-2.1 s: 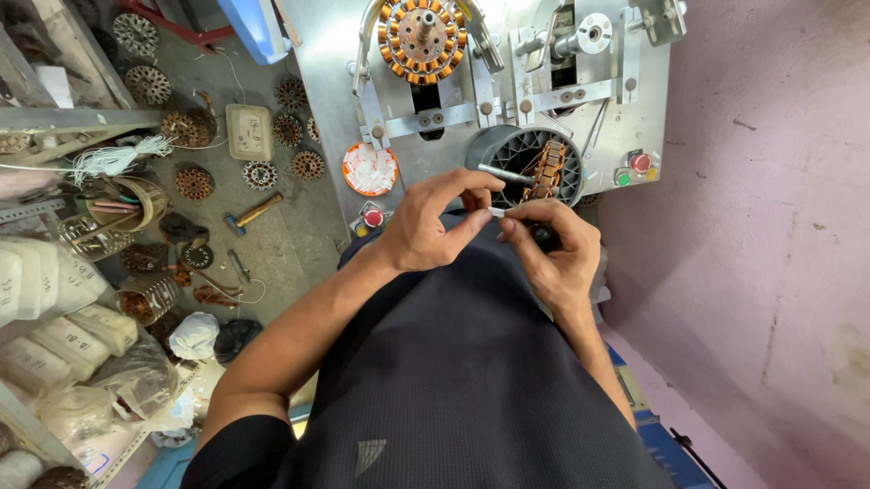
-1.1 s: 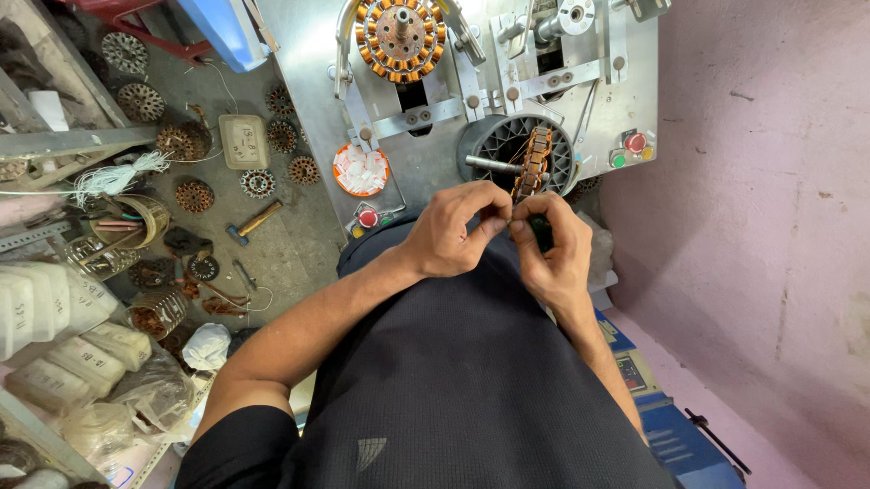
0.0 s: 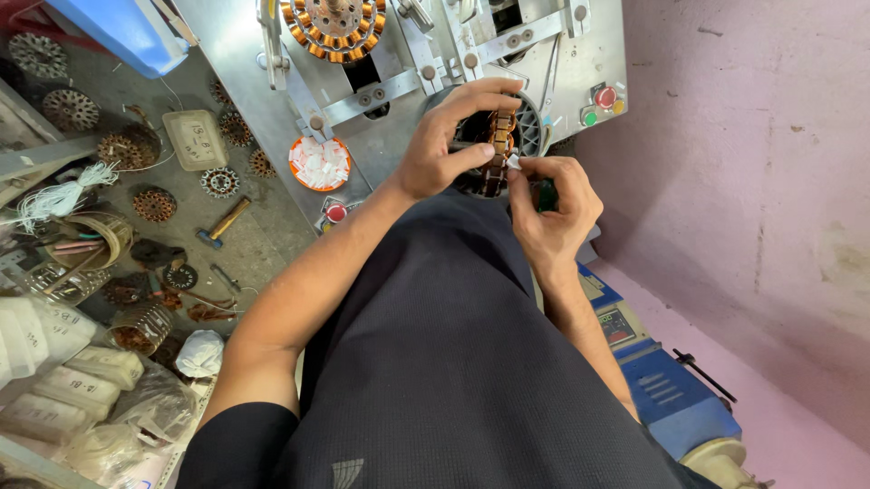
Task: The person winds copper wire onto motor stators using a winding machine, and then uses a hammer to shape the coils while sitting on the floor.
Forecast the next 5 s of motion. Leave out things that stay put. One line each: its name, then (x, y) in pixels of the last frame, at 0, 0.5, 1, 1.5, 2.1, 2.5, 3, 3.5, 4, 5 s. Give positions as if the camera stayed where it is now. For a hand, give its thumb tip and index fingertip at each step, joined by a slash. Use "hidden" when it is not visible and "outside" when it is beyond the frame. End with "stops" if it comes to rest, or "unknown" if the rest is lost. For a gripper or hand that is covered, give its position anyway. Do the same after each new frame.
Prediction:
green-handled screwdriver: (542, 194) (527, 186) (550, 144) (552, 137) (547, 141) (550, 148) (605, 165) (570, 201) (565, 198) (593, 136)
small white insulation paper strip: (514, 162) (507, 152) (508, 152) (504, 157) (492, 163) hidden hidden hidden hidden hidden
left hand: (487, 154)/(513, 107) (493, 146)/(513, 127) (495, 147)/(511, 128) (483, 169)/(508, 129) (485, 169)/(508, 131) (473, 163)/(510, 121) (501, 187)/(531, 90) (492, 166)/(523, 102) (488, 159)/(512, 131) (496, 152)/(518, 129)
right hand: (517, 168)/(527, 162) (509, 160)/(520, 154) (510, 160)/(519, 152) (509, 155)/(518, 145) (503, 161)/(515, 148) (526, 148)/(543, 117) (588, 157)/(636, 143) (531, 179)/(610, 197) (533, 174)/(591, 201) (552, 141)/(621, 113)

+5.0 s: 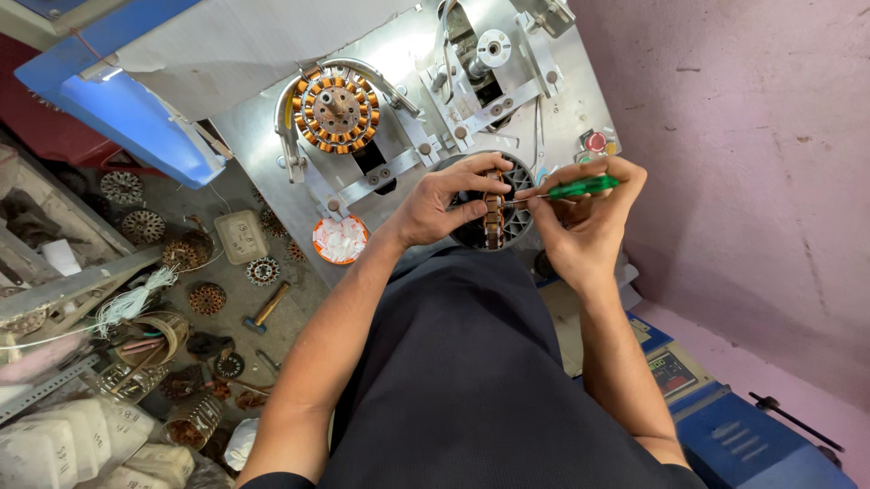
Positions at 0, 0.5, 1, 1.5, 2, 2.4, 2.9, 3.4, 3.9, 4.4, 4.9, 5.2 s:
green-handled screwdriver: (571, 189) (538, 223) (587, 226) (514, 230) (515, 227) (489, 255) (486, 252) (490, 259) (540, 243) (530, 242) (525, 242) (527, 230)
small white insulation paper strip: hidden hidden hidden hidden (324, 230) (357, 241) (444, 239) (457, 246) (505, 219) (503, 215) stops
left hand: (490, 210)/(506, 189) (491, 210)/(509, 191) (349, 229)/(345, 221) (328, 226)/(317, 215) (324, 232)/(320, 225) (353, 238)/(353, 230) (433, 242)/(429, 234) (448, 248)/(447, 247) (472, 221)/(477, 180) (489, 222)/(501, 191) (490, 223)/(500, 176) (492, 209)/(500, 178)
right hand: (536, 196)/(590, 168) (515, 216)/(545, 206) (568, 212)/(576, 196) (495, 224)/(490, 205) (499, 221)/(492, 203) (457, 248)/(453, 238) (456, 241)/(456, 232) (466, 243)/(468, 239) (511, 225)/(519, 220) (506, 220)/(513, 215) (505, 220)/(511, 217) (511, 217)/(514, 216)

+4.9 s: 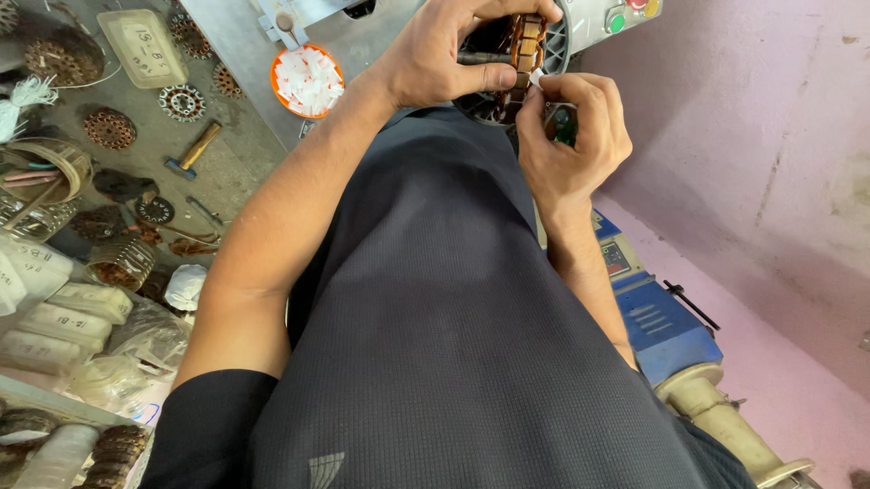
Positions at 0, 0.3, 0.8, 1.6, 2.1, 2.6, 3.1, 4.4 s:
copper-wound stator with shaft: (525, 57) (525, 53) (519, 65) (515, 66) (508, 67) (510, 70) (506, 68) (504, 52)
green-handled screwdriver: (561, 122) (566, 104) (598, 69) (578, 67) (632, 90) (584, 160) (589, 100) (646, 96)
small white insulation paper strip: (537, 77) (536, 72) (532, 79) (512, 82) hidden hidden hidden hidden
left hand: (513, 88)/(544, 10) (516, 66)/(536, 15) (508, 81)/(536, 13) (498, 102)/outside (514, 123)/outside (504, 80)/(533, 39) (504, 77)/(528, 37) (352, 60)/(351, 47)
right hand: (536, 86)/(551, 82) (545, 82)/(552, 81) (539, 80)/(552, 67) (523, 83)/(556, 40) (615, 83)/(682, 64) (550, 125)/(608, 177) (560, 95)/(625, 114) (652, 56)/(670, 53)

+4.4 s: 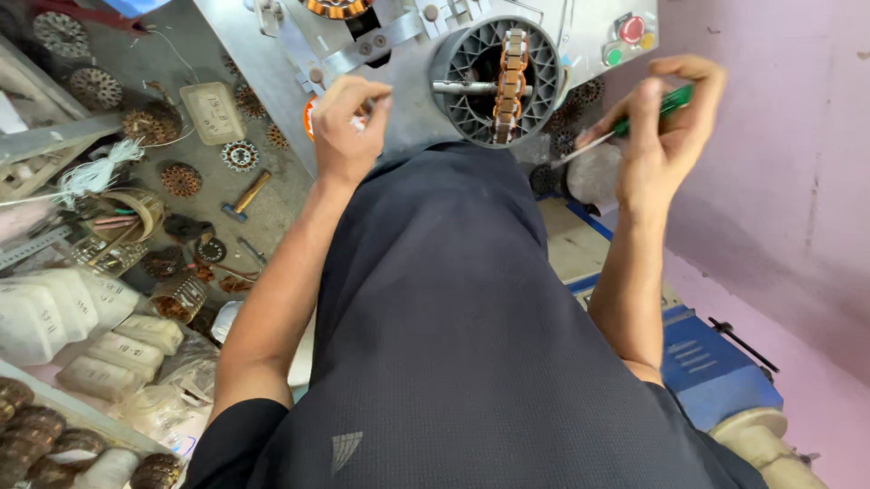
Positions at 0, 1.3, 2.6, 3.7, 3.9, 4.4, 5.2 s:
copper-wound stator with shaft: (510, 87) (510, 87) (510, 87) (512, 101) (512, 101) (512, 109) (502, 109)
green-handled screwdriver: (639, 117) (542, 174) (543, 162) (553, 152) (541, 148) (559, 115) (566, 93)
small white insulation paper strip: hidden (347, 142) (503, 141) (524, 111) stops
left hand: (385, 104)/(385, 92) (336, 134)/(335, 132) (492, 142)/(489, 133) (506, 121)/(527, 89) (503, 120)/(525, 88) (510, 106)/(529, 87) (491, 135)/(521, 89)
right hand: (639, 82)/(656, 79) (518, 164)/(511, 158) (512, 138)/(520, 131) (527, 120)/(539, 114) (524, 119)/(532, 115) (529, 108)/(535, 99) (520, 115)/(529, 104)

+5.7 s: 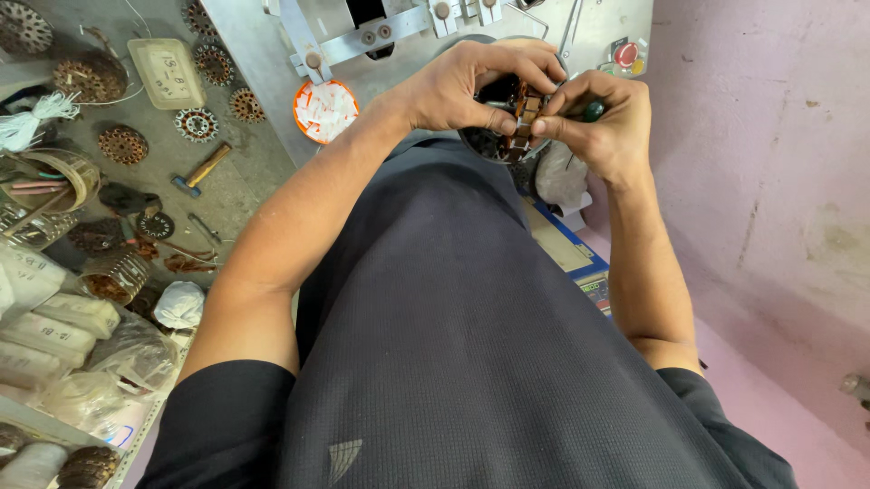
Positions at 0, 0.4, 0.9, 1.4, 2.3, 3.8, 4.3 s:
copper-wound stator with shaft: (523, 115) (533, 120) (531, 114) (526, 103) (532, 107) (534, 87) (534, 87)
green-handled screwdriver: (590, 110) (592, 128) (673, 132) (635, 156) (591, 149) (722, 144) (603, 140)
left hand: (511, 143)/(547, 93) (513, 126)/(551, 95) (521, 178)/(575, 52) (523, 158)/(572, 46) (529, 120)/(557, 91) (462, 96)/(464, 69) (309, 99)/(298, 84)
right hand: (534, 123)/(551, 111) (564, 118)/(587, 92) (669, 120)/(693, 110) (597, 134)/(692, 145) (567, 136)/(616, 161) (675, 114)/(785, 127) (579, 123)/(623, 112)

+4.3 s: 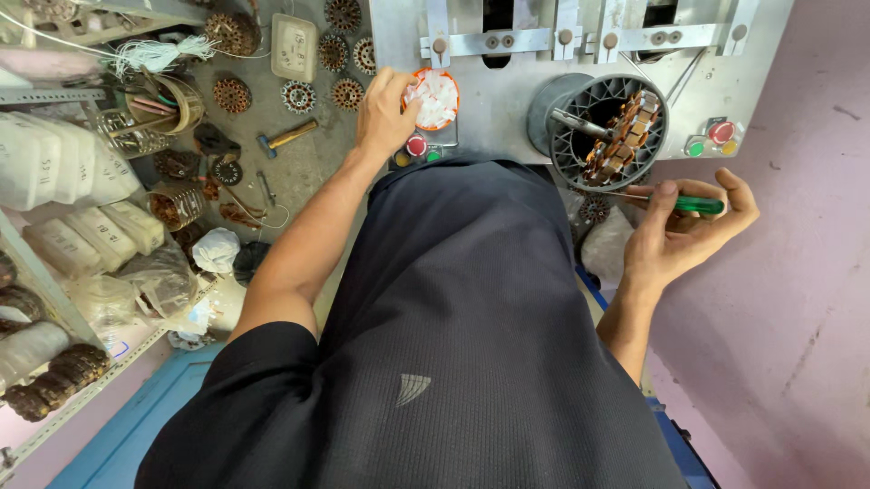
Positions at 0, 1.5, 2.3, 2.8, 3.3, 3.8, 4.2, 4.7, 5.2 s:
copper-wound stator with shaft: (621, 137) (621, 137) (622, 158) (624, 156) (618, 158) (612, 163) (613, 158) (610, 161) (607, 164)
green-handled screwdriver: (687, 204) (639, 217) (656, 208) (649, 204) (654, 194) (678, 175) (639, 180) (679, 166) (675, 167)
small white insulation paper strip: hidden (620, 187) (647, 167) (644, 164) (641, 160) (633, 162) (629, 163) (623, 165) (619, 168)
left hand: (417, 99)/(413, 84) (617, 179)/(618, 179) (618, 162)/(657, 147) (618, 165)/(656, 144) (626, 149)/(657, 142) (624, 156)/(651, 142) (623, 159)/(647, 146) (618, 158)/(648, 139) (600, 176)/(643, 137)
right hand: (666, 182)/(714, 182) (622, 186)/(634, 187) (646, 177)/(661, 173) (642, 172)/(659, 173) (642, 167)/(654, 163) (637, 166)/(648, 161) (629, 169)/(641, 165) (632, 167)/(642, 163) (622, 169)/(632, 162)

